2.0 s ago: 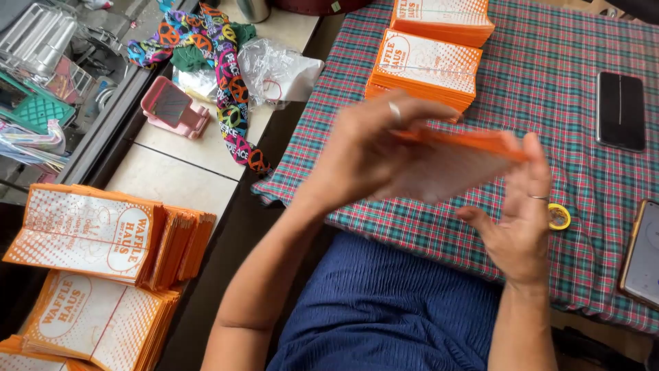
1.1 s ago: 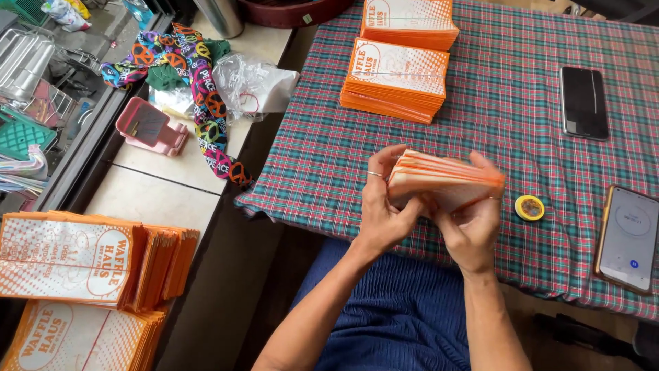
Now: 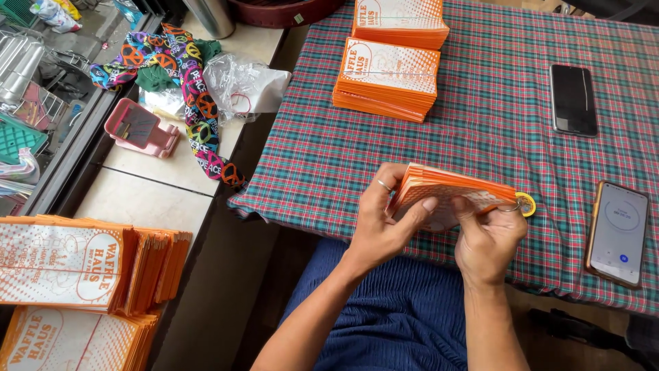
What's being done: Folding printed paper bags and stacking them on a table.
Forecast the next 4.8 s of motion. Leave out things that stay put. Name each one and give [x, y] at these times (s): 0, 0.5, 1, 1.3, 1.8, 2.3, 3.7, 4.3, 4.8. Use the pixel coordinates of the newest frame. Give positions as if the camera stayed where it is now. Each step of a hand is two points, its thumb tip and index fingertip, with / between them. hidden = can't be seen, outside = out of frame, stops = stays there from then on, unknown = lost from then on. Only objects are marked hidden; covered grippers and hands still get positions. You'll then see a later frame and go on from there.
thin stack of orange and white paper bags: [451, 193] [432, 241] [425, 243] [444, 222] [425, 189] [420, 196] [419, 232] [403, 221] [393, 188]
left hand: [430, 199]/[423, 179] [415, 206]/[412, 201] [428, 214]/[430, 204] [403, 242]/[398, 209] [375, 154]/[369, 141] [391, 173]/[393, 173] [387, 209]/[384, 206] [377, 192]/[373, 188] [356, 161]/[357, 136]
right hand: [453, 197]/[474, 180] [489, 220]/[499, 215] [449, 232]/[457, 218] [487, 203]/[499, 194] [473, 180]/[482, 173] [456, 202]/[462, 178] [472, 220]/[484, 212] [445, 205]/[453, 185] [432, 172]/[437, 149]

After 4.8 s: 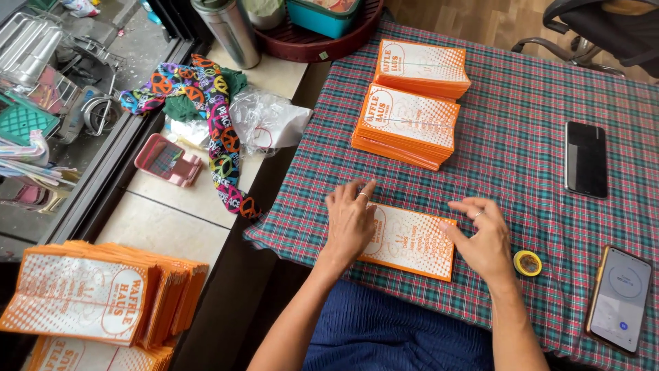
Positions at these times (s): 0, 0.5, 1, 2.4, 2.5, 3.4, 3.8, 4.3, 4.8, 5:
thick bundle of orange and white paper bags: [408, 117] [408, 117] [408, 117] [418, 130] [420, 130] [432, 155] [438, 175] [438, 294] [395, 216] [380, 217]
light blue rubber band: hidden hidden hidden [420, 121] [425, 121] [442, 144] [451, 159] [527, 181] [528, 210] [528, 210]
left hand: [371, 208]/[374, 184] [421, 175]/[431, 143] [419, 172]/[426, 148] [391, 131]/[358, 117] [389, 131]/[359, 116] [394, 157]/[375, 140] [399, 168]/[374, 151] [408, 253]/[398, 224] [346, 198]/[328, 179] [331, 203]/[315, 188]
right hand: [443, 225]/[450, 202] [445, 124]/[440, 116] [473, 109]/[469, 111] [472, 116]/[468, 118] [475, 119]/[472, 119] [483, 150]/[479, 149] [499, 167]/[501, 168] [541, 188]/[540, 189] [462, 215]/[454, 204] [439, 227]/[439, 207]

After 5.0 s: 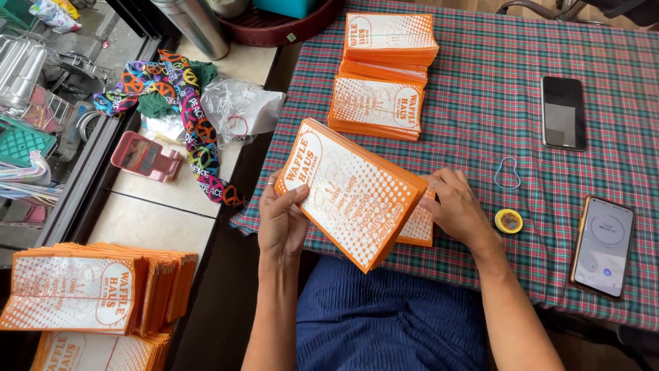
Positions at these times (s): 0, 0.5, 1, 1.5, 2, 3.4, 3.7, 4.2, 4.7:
thick bundle of orange and white paper bags: [351, 193] [395, 206] [377, 209] [376, 212] [377, 213] [411, 193] [412, 207] [392, 194] [390, 191]
left hand: [304, 184]/[290, 172] [355, 197]/[336, 184] [348, 204]/[328, 191] [351, 204]/[331, 189] [351, 205]/[331, 189] [400, 222]/[369, 175] [401, 224]/[376, 180] [390, 203]/[383, 185] [383, 204]/[392, 189]
right hand: [422, 200]/[420, 180] [434, 213]/[433, 196] [392, 220]/[416, 187] [392, 231]/[415, 206] [392, 231]/[411, 201] [391, 230]/[418, 190] [390, 227]/[461, 175] [404, 253]/[422, 210] [405, 276]/[443, 211]

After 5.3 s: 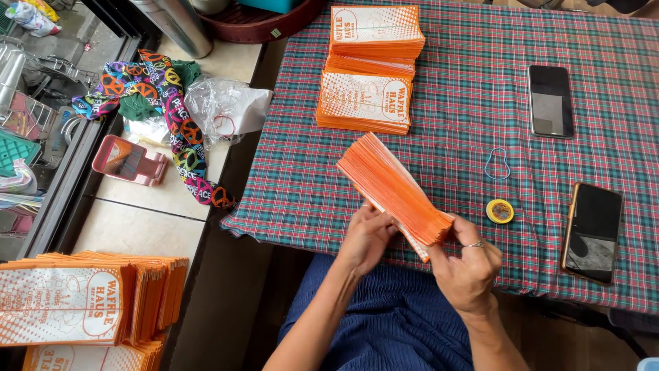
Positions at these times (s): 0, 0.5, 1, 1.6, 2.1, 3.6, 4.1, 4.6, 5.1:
thick bundle of orange and white paper bags: [395, 194] [410, 184] [402, 191] [427, 224] [395, 171] [395, 153] stops
Waffle Haus paper bag: hidden hidden hidden hidden [395, 173] [396, 155] [396, 155] [418, 178] [415, 219]
left hand: [394, 214]/[390, 195] [441, 246]/[403, 208] [388, 215]/[382, 202] [371, 230]/[385, 218] [348, 182]/[376, 180] [358, 189]/[351, 109] [361, 171]/[364, 170] [367, 164]/[373, 154] [364, 214]/[368, 214]
right hand: [426, 228]/[448, 218] [394, 234]/[420, 215] [389, 265]/[393, 224] [467, 239]/[464, 214] [448, 179]/[424, 176] [425, 188]/[438, 138] [439, 186]/[433, 171] [469, 185]/[473, 177] [462, 227]/[470, 215]

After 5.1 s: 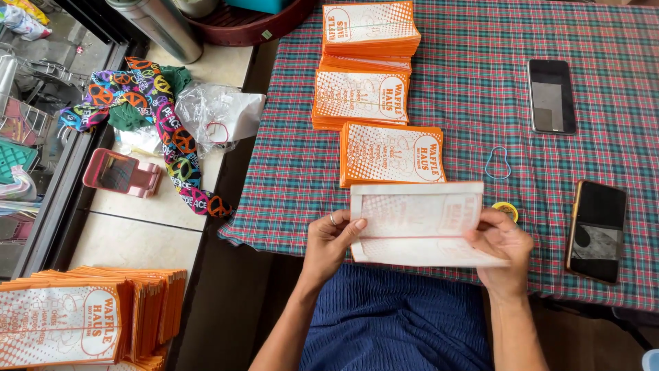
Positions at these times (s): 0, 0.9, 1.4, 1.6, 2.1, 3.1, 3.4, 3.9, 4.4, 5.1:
Waffle Haus paper bag: [416, 225] [424, 231] [470, 212] [470, 212] [470, 212] hidden hidden hidden hidden hidden
Waffle Haus paper bag: hidden [272, 210] [396, 247] [397, 240] [432, 239] hidden hidden hidden hidden hidden
Waffle Haus paper bag: [416, 225] [270, 211] [395, 248] [394, 241] [288, 219] [430, 238] [430, 238] [430, 238] [430, 238] hidden
Waffle Haus paper bag: hidden hidden hidden hidden hidden hidden hidden hidden [442, 253] [418, 250]
Waffle Haus paper bag: hidden hidden hidden hidden hidden [394, 155] [388, 162] [456, 210] [442, 253] [418, 250]
left hand: [364, 221]/[368, 220] [222, 214]/[223, 217] [345, 219]/[346, 219] [346, 219]/[348, 220] [237, 215]/[239, 217] [362, 186]/[369, 163] [355, 179]/[363, 177] [360, 218]/[376, 208] [384, 239]/[386, 235] [367, 223]/[368, 225]
right hand: [465, 231]/[472, 219] [473, 230]/[459, 233] [448, 238]/[463, 227] [453, 235]/[463, 218] [488, 235]/[486, 228] [481, 229]/[458, 229] [476, 219]/[466, 205] [483, 220]/[488, 217] [495, 267]/[474, 233] [472, 239]/[490, 215]

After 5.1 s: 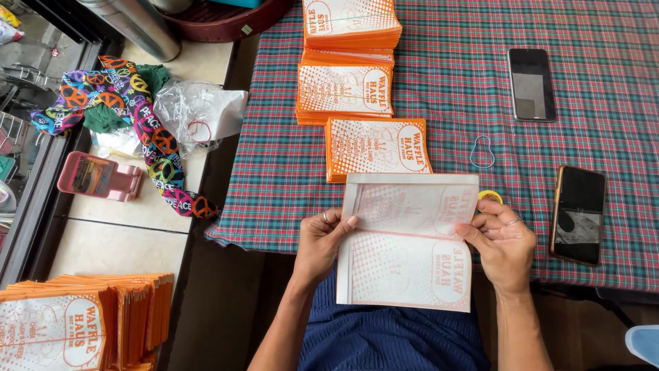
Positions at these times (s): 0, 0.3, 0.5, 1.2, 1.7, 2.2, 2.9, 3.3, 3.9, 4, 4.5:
Waffle Haus paper bag: [407, 241] [429, 224] [419, 230] [460, 202] [460, 202] [460, 202] [460, 202] hidden hidden hidden hidden
Waffle Haus paper bag: hidden [324, 223] [270, 213] [389, 237] [399, 236] [424, 233] [432, 230] [416, 225] hidden hidden hidden
Waffle Haus paper bag: [407, 241] [324, 223] [270, 213] [389, 237] [378, 237] [289, 220] [286, 216] [289, 224] [421, 225] [427, 221] [413, 226]
left hand: [355, 217]/[356, 219] [294, 213]/[298, 216] [221, 216]/[220, 229] [344, 218]/[345, 219] [333, 219]/[336, 218] [236, 217]/[235, 218] [233, 217]/[232, 220] [231, 218]/[233, 223] [369, 214]/[372, 208] [369, 208]/[383, 212] [342, 201]/[362, 190]
right hand: [458, 228]/[475, 204] [475, 220]/[484, 203] [467, 218]/[461, 224] [448, 230]/[463, 207] [457, 222]/[470, 196] [467, 215]/[480, 193] [480, 217]/[510, 187] [470, 205]/[450, 203] [467, 215]/[474, 206] [473, 211]/[461, 208] [417, 176]/[413, 171]

